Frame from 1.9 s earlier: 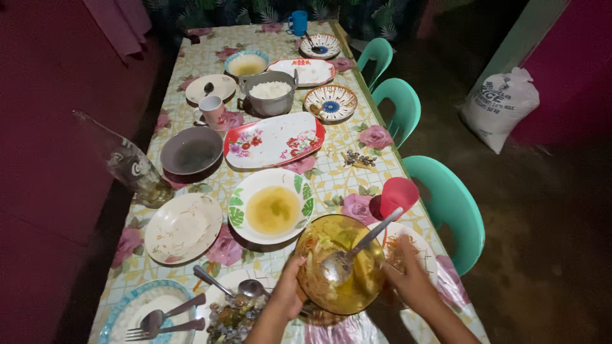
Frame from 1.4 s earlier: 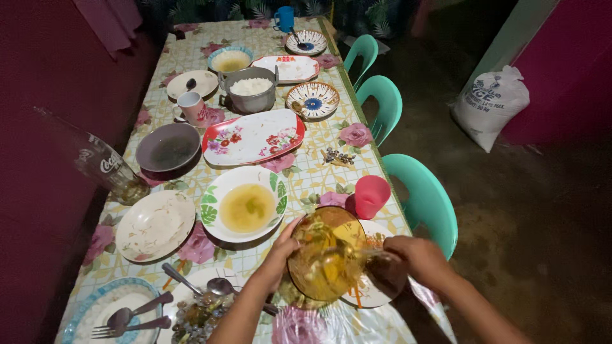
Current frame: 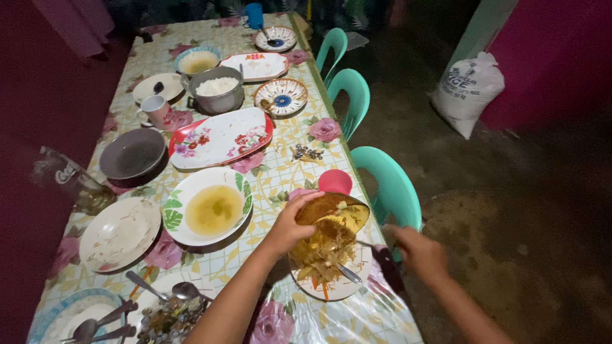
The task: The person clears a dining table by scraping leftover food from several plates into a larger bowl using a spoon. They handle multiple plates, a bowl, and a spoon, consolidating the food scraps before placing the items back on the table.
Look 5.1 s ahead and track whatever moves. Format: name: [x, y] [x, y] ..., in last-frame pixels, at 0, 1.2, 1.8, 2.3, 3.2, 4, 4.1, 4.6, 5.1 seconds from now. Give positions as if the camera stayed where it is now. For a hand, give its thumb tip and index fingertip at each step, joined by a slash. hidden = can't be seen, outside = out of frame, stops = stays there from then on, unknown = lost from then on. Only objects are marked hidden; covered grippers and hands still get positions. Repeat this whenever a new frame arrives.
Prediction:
amber glass bowl: [330, 227] [317, 212] [317, 219] [318, 221] [317, 223] [319, 217] [316, 216] [309, 210] [311, 210]
large metal serving spoon: [354, 241] [340, 236] [344, 198] [327, 232] [339, 224] [342, 218] [340, 241] stops
left hand: [311, 230]/[321, 195] [285, 200]/[291, 182] [286, 206]/[293, 185] [288, 205]/[293, 190] [305, 226]/[307, 190] [308, 218]/[309, 186] [309, 215]/[305, 185] [297, 212]/[295, 181] [298, 207]/[295, 179]
right hand: [397, 246]/[388, 229] [384, 259]/[355, 235] [392, 241]/[375, 216] [371, 264]/[348, 242] [389, 259]/[363, 234] [400, 254]/[374, 227] [397, 261]/[367, 240] [391, 259]/[365, 242] [386, 263]/[358, 243]

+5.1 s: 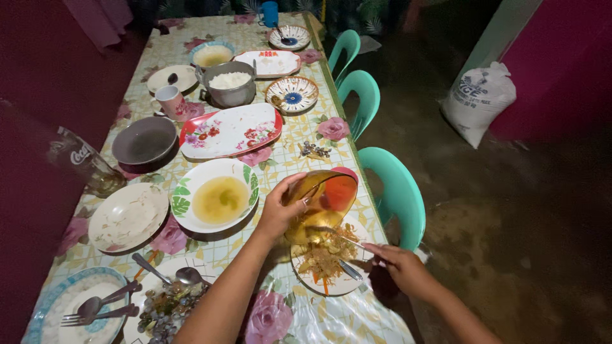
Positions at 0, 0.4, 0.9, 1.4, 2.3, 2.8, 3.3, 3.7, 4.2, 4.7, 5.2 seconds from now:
amber glass bowl: [319, 205] [322, 203] [326, 198] [331, 209] [282, 174] [293, 175] [296, 197] [295, 188] stops
large metal serving spoon: [342, 238] [339, 241] [336, 238] [345, 241] [362, 247] [360, 252] [353, 249] stops
small pile of shell scraps: [314, 150] [314, 150] [314, 150] [314, 150] [314, 150] [314, 150] [314, 150] [314, 150] [311, 155] [311, 165] [316, 157]
left hand: [306, 202]/[305, 174] [303, 199]/[303, 172] [307, 190]/[306, 166] [322, 199]/[317, 174] [264, 181]/[259, 186] [285, 193]/[276, 188] [280, 210]/[260, 207] [297, 203]/[273, 186] [236, 252]/[224, 245] [283, 155]/[280, 141] [314, 168]/[314, 150]
right hand: [390, 264]/[364, 242] [390, 264]/[364, 244] [385, 266]/[364, 247] [399, 273]/[371, 247] [401, 273]/[393, 262] [390, 272]/[387, 266] [377, 245]/[367, 233] [329, 144]/[331, 125] [301, 161]/[303, 146] [320, 166]/[308, 161] [321, 162]/[318, 161]

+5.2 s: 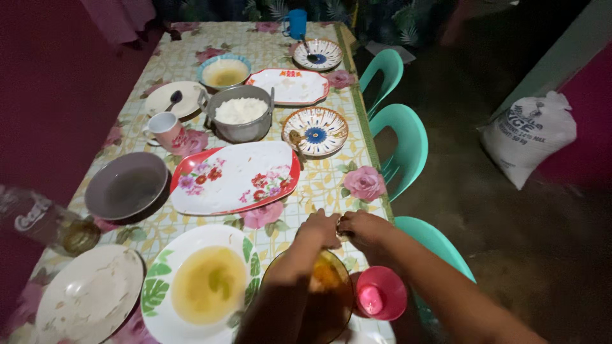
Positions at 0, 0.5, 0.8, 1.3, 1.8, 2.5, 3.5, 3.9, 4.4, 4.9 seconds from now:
small pile of shell scraps: [339, 227] [338, 219] [318, 223] [207, 304] outside hidden hidden hidden hidden hidden
left hand: [336, 244]/[337, 215] [339, 211]/[332, 215] [318, 213]/[312, 213] [213, 297]/[204, 297] outside [275, 286]/[282, 259] [338, 234]/[337, 230] [334, 231]/[337, 229] [290, 234]/[292, 230] outside
right hand: [346, 236]/[341, 234] [340, 225]/[341, 220] [322, 218]/[323, 217] [204, 312]/[205, 310] outside [337, 270]/[339, 259] [347, 237]/[347, 233] [355, 241]/[355, 244] [309, 242]/[309, 237] outside

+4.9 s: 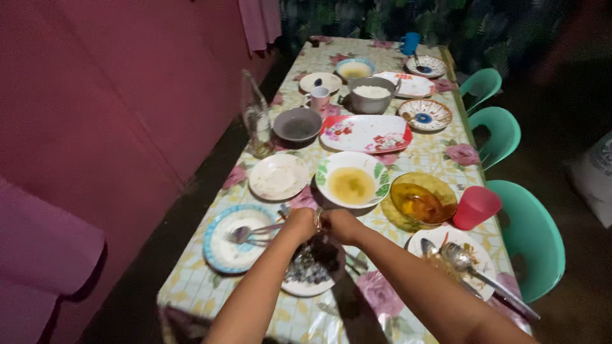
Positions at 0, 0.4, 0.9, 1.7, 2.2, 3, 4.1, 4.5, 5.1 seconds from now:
blue-rimmed white bowl: [241, 238] [241, 238] [241, 238] [241, 238] [241, 238] [241, 238] [241, 238] [255, 232] [257, 238]
metal fork and spoon pair: [253, 234] [253, 234] [253, 234] [253, 234] [253, 234] [253, 234] [253, 234] [256, 241] [272, 201]
cream plate with faded floral pattern: [279, 177] [279, 177] [279, 177] [279, 177] [279, 177] [279, 177] [279, 177] [286, 185] [262, 195]
left hand: [316, 228]/[318, 226] [321, 229]/[320, 218] [409, 198]/[409, 191] [443, 203]/[439, 204] [433, 161]/[426, 162] [290, 245]/[289, 234] [258, 205]/[250, 197] [271, 203]/[274, 203] [241, 210]/[244, 207]
right hand: [323, 230]/[322, 225] [338, 238]/[330, 227] [442, 202]/[439, 197] [448, 205]/[452, 205] [431, 168]/[434, 165] [323, 247]/[324, 243] [265, 239]/[270, 226] [271, 247]/[272, 243] [290, 233]/[288, 221]

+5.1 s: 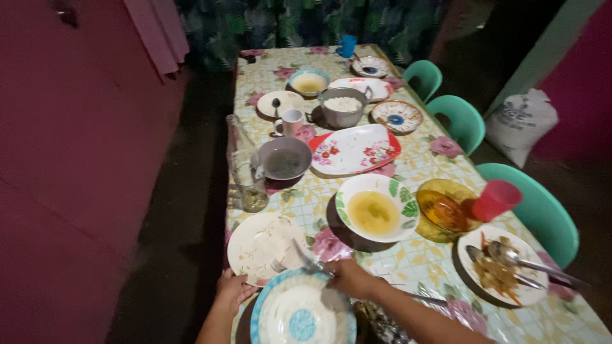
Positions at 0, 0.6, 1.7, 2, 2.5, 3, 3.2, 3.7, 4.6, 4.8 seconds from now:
large metal serving spoon: [526, 264] [526, 264] [526, 264] [526, 264] [526, 264] [526, 264] [505, 257] [498, 264] [442, 246] [425, 255]
white plate with thin line pattern: [502, 266] [502, 266] [502, 266] [502, 266] [502, 266] [502, 266] [502, 266] [502, 266] [418, 266] [415, 265]
blue-rimmed white bowl: [303, 313] [479, 305] [519, 290] [522, 292] outside outside stops
metal fork and spoon pair: [301, 260] [494, 253] [526, 242] [528, 249] [592, 305] [455, 276] [402, 309] outside stops
white plate of dark shells: [392, 320] [384, 326] [378, 332] [380, 336] [393, 339] stops
left hand: [246, 276]/[245, 268] [392, 263]/[382, 252] [400, 309]/[393, 314] [389, 298]/[384, 297] [408, 275]/[401, 258] [375, 275]/[372, 268] [324, 313]/[319, 315] [429, 279]/[417, 271] [390, 269]/[387, 261] [389, 266]/[382, 258]
right hand: [331, 287]/[321, 273] [496, 280]/[488, 269] [468, 257]/[464, 250] [457, 263]/[454, 256] [495, 290]/[499, 296] [465, 277]/[451, 267] [512, 249]/[511, 249] [523, 266]/[510, 251] [481, 260]/[483, 253] [447, 288]/[450, 280]

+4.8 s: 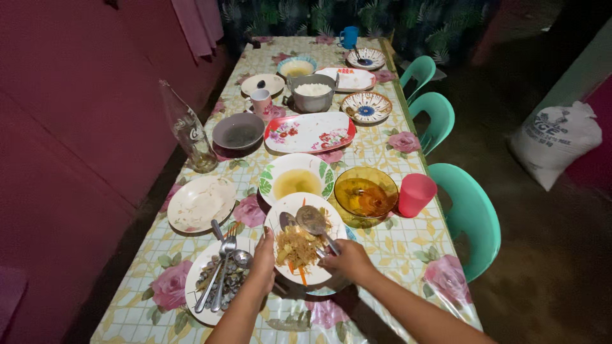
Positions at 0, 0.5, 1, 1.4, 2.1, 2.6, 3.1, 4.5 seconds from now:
large metal serving spoon: [321, 232] [325, 237] [331, 235] [320, 240] [346, 219] [338, 234] [334, 209] [238, 232]
white plate with thin line pattern: [305, 238] [299, 226] [303, 216] [316, 216] [325, 220] [308, 213] [299, 213] [205, 207]
small metal spoon: [304, 237] [325, 241] hidden hidden hidden hidden [333, 215] hidden
left hand: [266, 229]/[276, 226] [276, 229]/[279, 217] [276, 213]/[284, 203] [290, 209]/[296, 196] [303, 213]/[309, 199] [291, 204]/[297, 193] [276, 205]/[280, 194] [183, 213]/[176, 210]
right hand: [323, 262]/[332, 257] [358, 244]/[353, 235] [368, 248]/[347, 230] [359, 239]/[334, 228] [377, 239]/[355, 223] [375, 239]/[351, 225] [368, 232]/[355, 217] [278, 262]/[284, 260]

